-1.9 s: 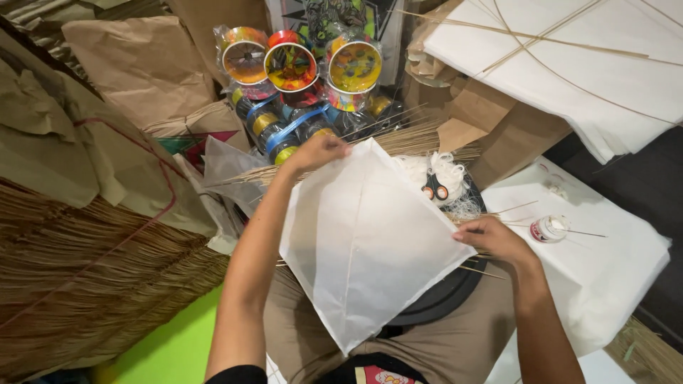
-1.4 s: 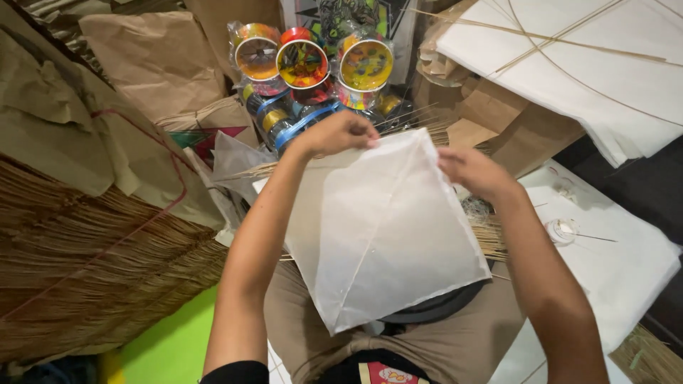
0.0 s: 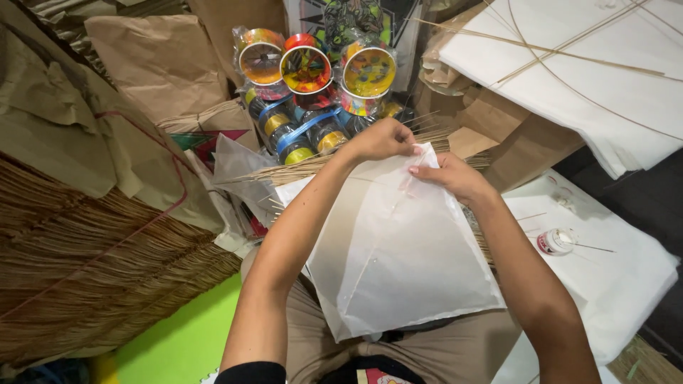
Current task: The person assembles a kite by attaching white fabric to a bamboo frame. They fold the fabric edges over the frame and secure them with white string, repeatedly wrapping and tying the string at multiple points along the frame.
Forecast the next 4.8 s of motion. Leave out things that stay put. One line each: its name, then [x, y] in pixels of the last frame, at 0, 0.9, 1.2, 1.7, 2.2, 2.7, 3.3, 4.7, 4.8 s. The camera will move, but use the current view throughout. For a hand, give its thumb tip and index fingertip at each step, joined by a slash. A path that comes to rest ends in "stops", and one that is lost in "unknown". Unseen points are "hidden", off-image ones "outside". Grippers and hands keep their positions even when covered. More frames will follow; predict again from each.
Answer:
white diamond kite: [395, 243] [396, 182] [395, 174] [393, 181] [388, 184] [382, 180] [385, 185] [355, 170] [337, 164]
left hand: [414, 151]/[414, 151] [288, 137]/[300, 146] [260, 151]/[290, 151] [263, 162]/[278, 149] [257, 167]/[250, 153] [263, 165]/[244, 165] [269, 175]/[273, 173] [247, 192]/[227, 192] [240, 202]/[215, 196]
right hand: [415, 171]/[416, 175] [476, 179]/[477, 166] [478, 183]/[479, 169] [465, 190]/[466, 177] [460, 196]/[463, 182] [458, 201]/[462, 182] [475, 199]/[469, 192] [444, 172]/[437, 165] [417, 164]/[411, 157]

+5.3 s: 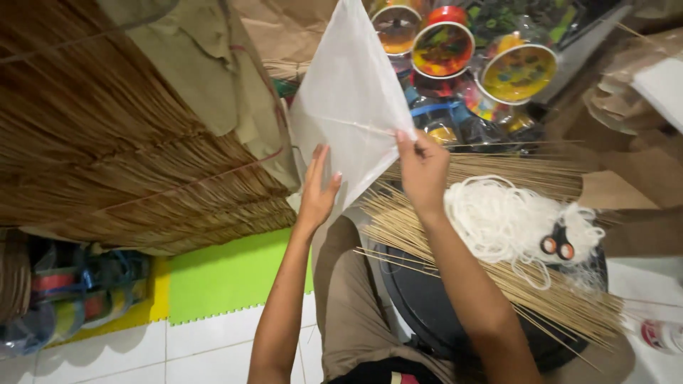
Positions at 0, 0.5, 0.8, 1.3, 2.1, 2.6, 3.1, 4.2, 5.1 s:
white diamond kite: [347, 107] [300, 110] [313, 121] [334, 125] stops
left hand: [341, 172]/[327, 144] [304, 153]/[301, 140] [293, 152]/[293, 151] [305, 161]/[299, 159] [489, 222]/[485, 233] [541, 256]/[545, 248] [529, 257]/[527, 251] [510, 251]/[519, 251] [493, 255]/[486, 260]
right hand: [400, 136]/[396, 129] [307, 156]/[305, 146] [298, 164]/[309, 143] [312, 174]/[315, 165] [522, 238]/[517, 238] [570, 254]/[526, 250] [530, 253]/[518, 254] [528, 251]/[503, 256] [514, 267]/[509, 268]

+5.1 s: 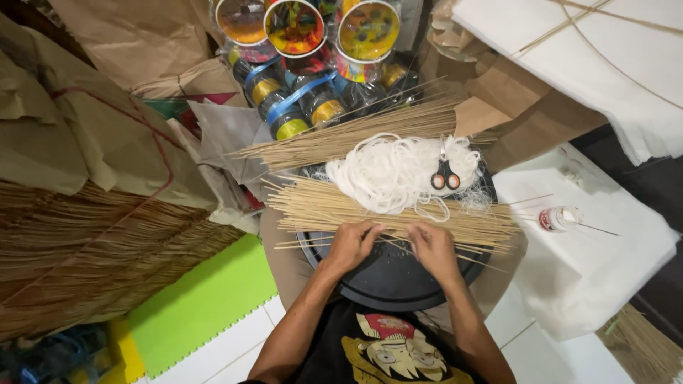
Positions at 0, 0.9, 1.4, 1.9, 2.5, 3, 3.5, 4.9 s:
left hand: [382, 230]/[380, 236] [387, 236]/[388, 241] [387, 233]/[384, 239] [407, 243]/[402, 208] [403, 224]/[398, 191] [397, 229]/[411, 221] [377, 230]/[370, 247] [386, 234]/[389, 239]
right hand: [409, 230]/[406, 232] [404, 241]/[409, 246] [397, 240]/[395, 239] [408, 231]/[393, 216] [396, 230]/[392, 220] [395, 237]/[392, 229] [420, 226]/[423, 230] [402, 237]/[396, 241]

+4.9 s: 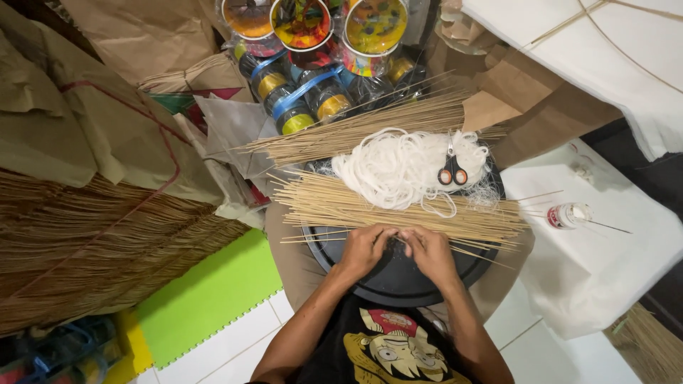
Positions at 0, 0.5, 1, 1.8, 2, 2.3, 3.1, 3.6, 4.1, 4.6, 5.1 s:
right hand: [407, 233]/[401, 237] [401, 239]/[399, 230] [401, 238]/[392, 239] [401, 231]/[399, 237] [405, 237]/[397, 228] [407, 228]/[408, 251] [408, 240]/[404, 237] [414, 227]/[421, 243] [415, 226]/[410, 249] [406, 234]/[399, 229] [414, 225]/[414, 236]

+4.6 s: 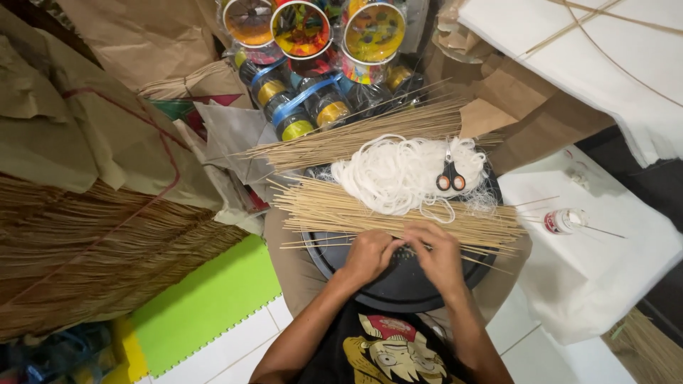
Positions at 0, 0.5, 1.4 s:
left hand: [401, 241]/[389, 251] [399, 240]/[396, 242] [391, 233]/[391, 235]
right hand: [405, 240]/[399, 234] [413, 231]/[414, 241] [515, 144]/[516, 140]

